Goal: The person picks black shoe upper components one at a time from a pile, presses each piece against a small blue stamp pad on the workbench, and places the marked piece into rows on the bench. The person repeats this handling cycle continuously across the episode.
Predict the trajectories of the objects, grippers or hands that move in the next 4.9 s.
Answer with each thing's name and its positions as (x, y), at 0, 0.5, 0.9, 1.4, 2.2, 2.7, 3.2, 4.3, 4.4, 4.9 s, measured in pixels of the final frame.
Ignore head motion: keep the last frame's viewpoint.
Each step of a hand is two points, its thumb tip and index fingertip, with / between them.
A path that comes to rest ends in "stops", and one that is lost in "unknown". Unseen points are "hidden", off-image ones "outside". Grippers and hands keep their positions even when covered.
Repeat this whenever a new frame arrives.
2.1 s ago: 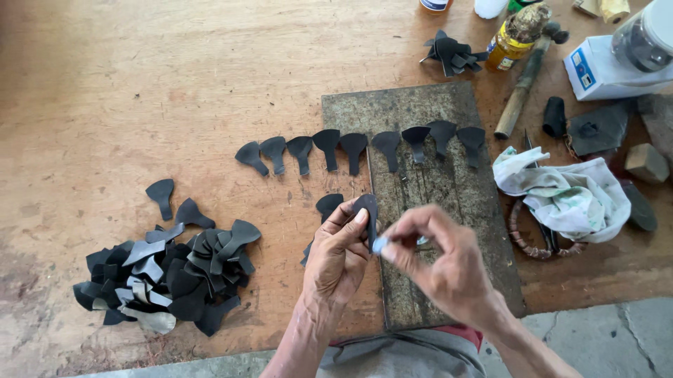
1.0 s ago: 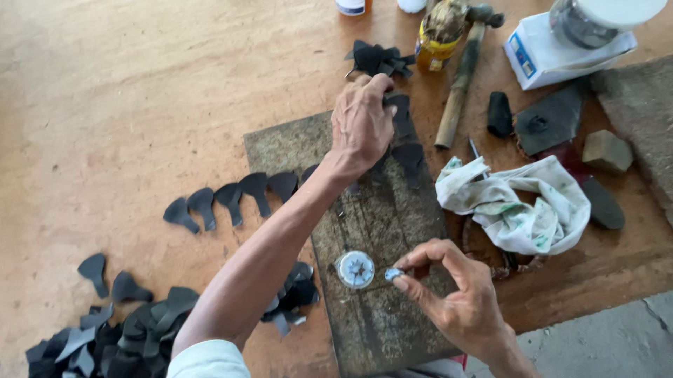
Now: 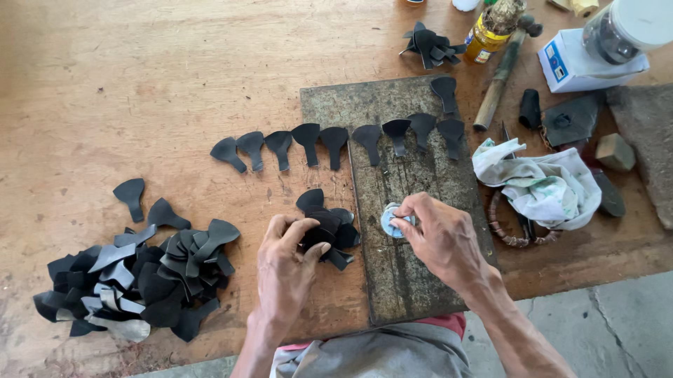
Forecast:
small blue sponge applicator: (397, 217) (401, 218) (402, 209) (388, 197) (386, 220) (381, 217) (386, 222) (377, 227) (374, 238) (381, 221)
black fan-shaped shoe piece: (314, 238) (316, 248) (354, 220) (371, 225) (369, 220) (373, 218) (365, 224) (361, 207) stops
left hand: (326, 246)/(315, 221) (326, 249)/(315, 236) (346, 231)/(345, 213) (364, 230)/(365, 209) (360, 228)/(362, 207) (361, 228)/(361, 206) (364, 227)/(360, 195) (357, 211)/(353, 189) (357, 211)/(353, 190) (355, 210)/(348, 195)
right hand: (394, 223)/(405, 209) (401, 224)/(410, 213) (407, 213)/(426, 196) (396, 203)/(416, 187) (392, 227)/(410, 209) (390, 223)/(406, 207) (395, 228)/(412, 210) (383, 234)/(402, 219) (380, 243)/(400, 226) (387, 229)/(404, 214)

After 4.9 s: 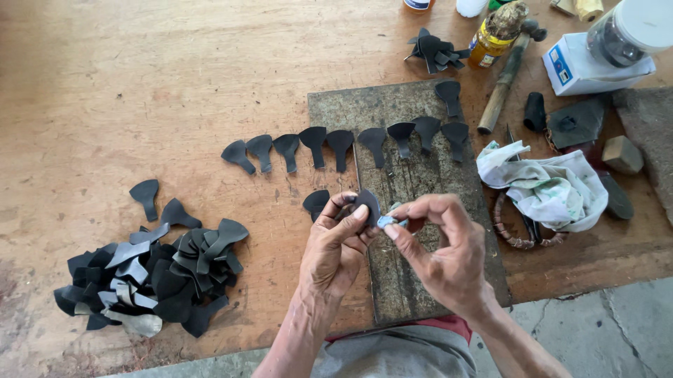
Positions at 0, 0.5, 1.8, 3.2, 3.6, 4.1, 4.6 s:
small blue sponge applicator: (386, 222) (396, 213) (381, 238) (418, 247) (416, 229) (402, 225) (410, 222)
black fan-shaped shoe piece: (367, 206) (374, 214) (367, 212) (415, 94) (423, 90) stops
left hand: (360, 212)/(353, 197) (368, 215)/(368, 200) (360, 213)/(361, 199) (411, 95)/(404, 79) (416, 85)/(418, 69) (324, 224)/(338, 201) (321, 250)/(325, 220)
right hand: (392, 229)/(409, 215) (401, 222)/(421, 207) (389, 240)/(404, 224) (426, 249)/(443, 238) (421, 235)/(434, 221) (401, 227)/(409, 220) (412, 229)/(419, 218)

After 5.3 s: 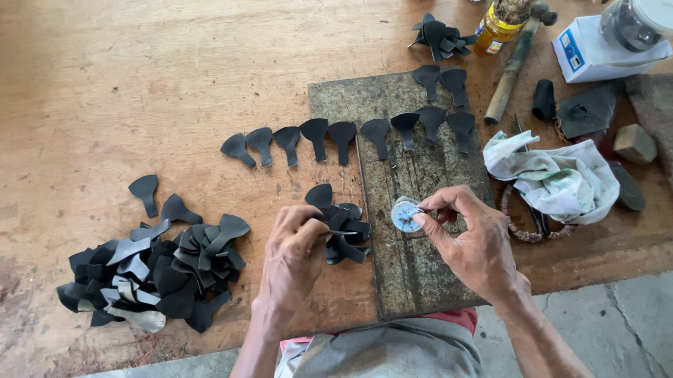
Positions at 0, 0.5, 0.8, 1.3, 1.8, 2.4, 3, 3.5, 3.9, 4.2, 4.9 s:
small blue sponge applicator: (415, 211) (408, 212) (398, 200) (390, 212) (386, 219) (392, 217) (380, 230) (380, 235) (384, 229) (378, 232) (384, 210)
black fan-shaped shoe piece: (334, 231) (354, 232) (370, 226) (376, 225) (375, 225) (374, 223) (368, 217) (363, 211) (363, 219) (361, 215) (362, 208)
left hand: (322, 237)/(324, 227) (348, 240)/(347, 214) (362, 237)/(363, 208) (366, 234)/(368, 207) (365, 232)/(367, 205) (365, 231)/(366, 204) (359, 226)/(358, 199) (357, 219)/(350, 187) (364, 219)/(353, 177) (361, 218)/(351, 180) (359, 208)/(352, 189)
right hand: (419, 221)/(430, 207) (412, 221)/(427, 205) (404, 206)/(419, 190) (393, 218)/(412, 201) (393, 224)/(409, 211) (400, 223)/(417, 206) (387, 237)/(400, 220) (385, 242)/(400, 226) (391, 233)/(407, 218) (385, 235)/(400, 220) (396, 217)/(411, 203)

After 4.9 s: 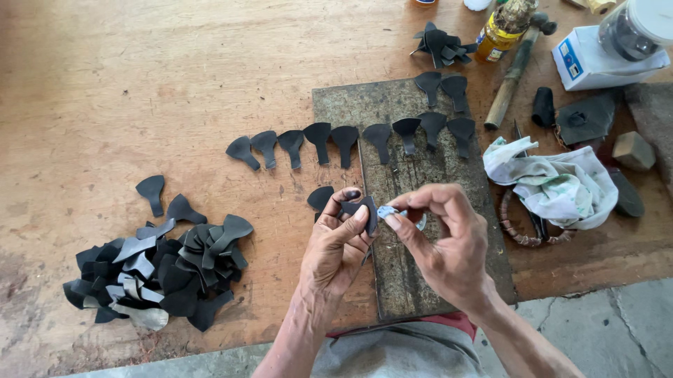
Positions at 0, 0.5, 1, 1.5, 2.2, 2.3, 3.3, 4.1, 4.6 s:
small blue sponge applicator: (385, 212) (379, 213) (394, 205) (395, 204) (381, 232) (388, 222) (380, 253) (418, 234) (416, 231)
black fan-shaped shoe piece: (364, 211) (361, 204) (375, 216) (375, 216) (368, 209) (369, 210) (366, 202) (388, 91) (401, 88)
left hand: (361, 211)/(354, 192) (355, 206)/(347, 197) (368, 216)/(368, 198) (366, 216)/(362, 196) (362, 209)/(352, 191) (361, 211)/(352, 192) (360, 203)/(349, 186) (379, 95)/(375, 69) (395, 93)/(396, 86)
right hand: (397, 220)/(412, 206) (384, 220)/(402, 208) (400, 214)/(420, 200) (403, 212)/(424, 197) (387, 235)/(405, 219) (394, 229)/(411, 215) (387, 259)/(401, 243) (426, 240)/(442, 226) (420, 242)/(431, 226)

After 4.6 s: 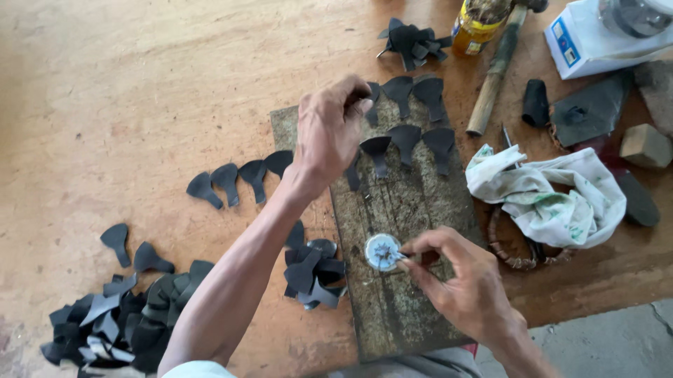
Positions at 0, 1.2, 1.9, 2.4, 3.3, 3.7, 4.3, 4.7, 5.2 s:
small blue sponge applicator: (400, 255) (398, 234) (393, 243) (378, 235) (366, 249) (364, 260) (356, 282) (359, 249) (362, 267)
black fan-shaped shoe piece: hidden (312, 257) (333, 262) (361, 263) (357, 261) (352, 264) (344, 247) stops
left hand: (365, 102)/(365, 95) (314, 273)/(307, 251) (328, 263)/(323, 247) (353, 270)/(354, 244) (346, 266)/(348, 241) (341, 264)/(340, 242) (336, 249)/(329, 235) (338, 251)/(331, 235) (335, 256)/(322, 220)
right hand: (405, 266)/(415, 249) (404, 244)/(412, 229) (398, 251)/(416, 234) (381, 242)/(400, 225) (373, 256)/(391, 239) (373, 267)/(388, 249) (361, 286)/(379, 268) (366, 257)/(384, 240) (369, 276)/(389, 257)

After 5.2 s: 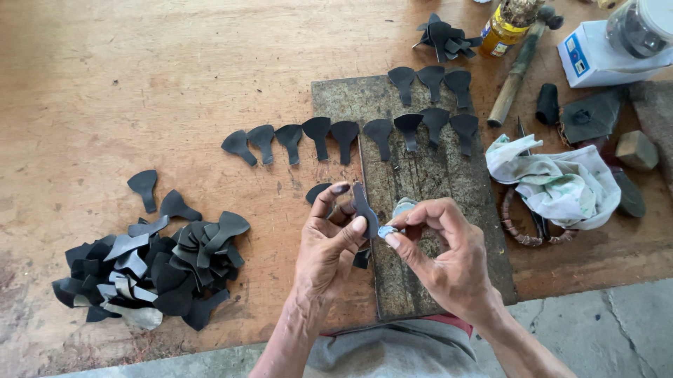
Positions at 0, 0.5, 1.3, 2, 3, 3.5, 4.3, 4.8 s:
small blue sponge applicator: (386, 231) (386, 221) (384, 217) (394, 211) (383, 227) (391, 213) (385, 223) (388, 247)
left hand: (357, 223)/(345, 191) (365, 224)/(360, 190) (362, 210)/(356, 193) (368, 219)/(368, 199) (363, 212)/(366, 199) (362, 208)/(367, 197) (360, 208)/(361, 195) (354, 207)/(352, 191)
right hand: (393, 239)/(412, 223) (393, 229)/(411, 213) (393, 225)/(412, 215) (404, 223)/(424, 211) (389, 237)/(410, 219) (397, 222)/(416, 209) (393, 231)/(411, 218) (396, 252)/(412, 238)

